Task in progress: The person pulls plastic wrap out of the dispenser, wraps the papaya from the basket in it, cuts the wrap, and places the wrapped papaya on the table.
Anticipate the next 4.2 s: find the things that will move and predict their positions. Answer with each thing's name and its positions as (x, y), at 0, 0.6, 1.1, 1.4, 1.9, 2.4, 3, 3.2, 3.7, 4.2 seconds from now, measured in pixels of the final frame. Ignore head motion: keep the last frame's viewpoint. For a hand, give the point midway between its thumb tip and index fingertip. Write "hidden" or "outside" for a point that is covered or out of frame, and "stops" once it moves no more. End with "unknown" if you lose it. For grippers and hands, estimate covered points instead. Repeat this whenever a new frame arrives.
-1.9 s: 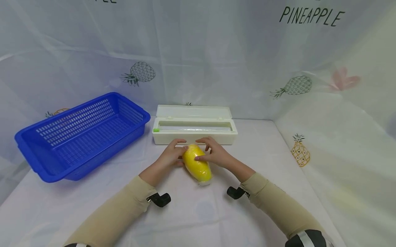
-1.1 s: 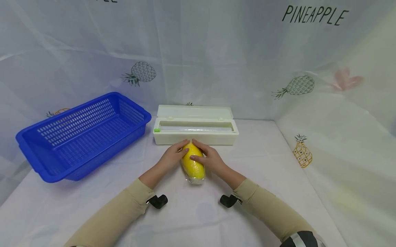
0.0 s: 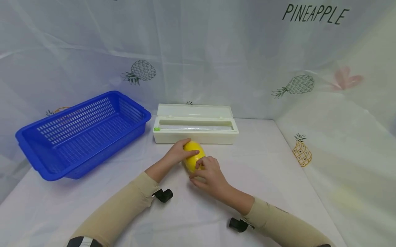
right hand: (191, 182) (201, 194) (197, 185) (203, 189) (202, 193) (196, 191) (203, 188) (204, 188) (202, 188) (201, 188)

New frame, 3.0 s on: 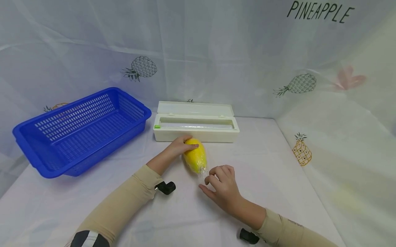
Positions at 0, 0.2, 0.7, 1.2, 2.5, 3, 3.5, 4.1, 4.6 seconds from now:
yellow papaya in plastic wrap: (195, 156) (195, 156) (195, 156) (195, 156) (198, 157) (199, 157) (202, 158) (203, 160) (202, 162)
right hand: (204, 187) (205, 187) (203, 186) (202, 187) (204, 185) (208, 184) (208, 177) (209, 165) (207, 168)

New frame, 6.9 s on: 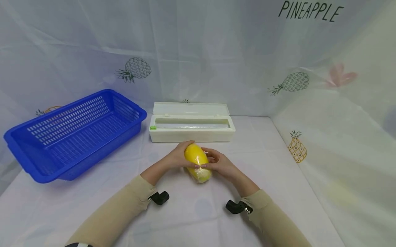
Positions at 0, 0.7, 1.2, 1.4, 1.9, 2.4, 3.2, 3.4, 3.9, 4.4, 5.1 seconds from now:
yellow papaya in plastic wrap: (198, 163) (191, 158) (187, 157) (186, 157) (187, 156) (192, 150) (191, 147) stops
left hand: (197, 155) (185, 152) (180, 153) (181, 153) (177, 149) (176, 146) (179, 146) (179, 145) (180, 145) (179, 144) (176, 144)
right hand: (201, 158) (193, 160) (195, 152) (199, 151) (197, 157) (202, 147) (202, 143) (202, 142) (200, 144) (203, 144) (207, 143)

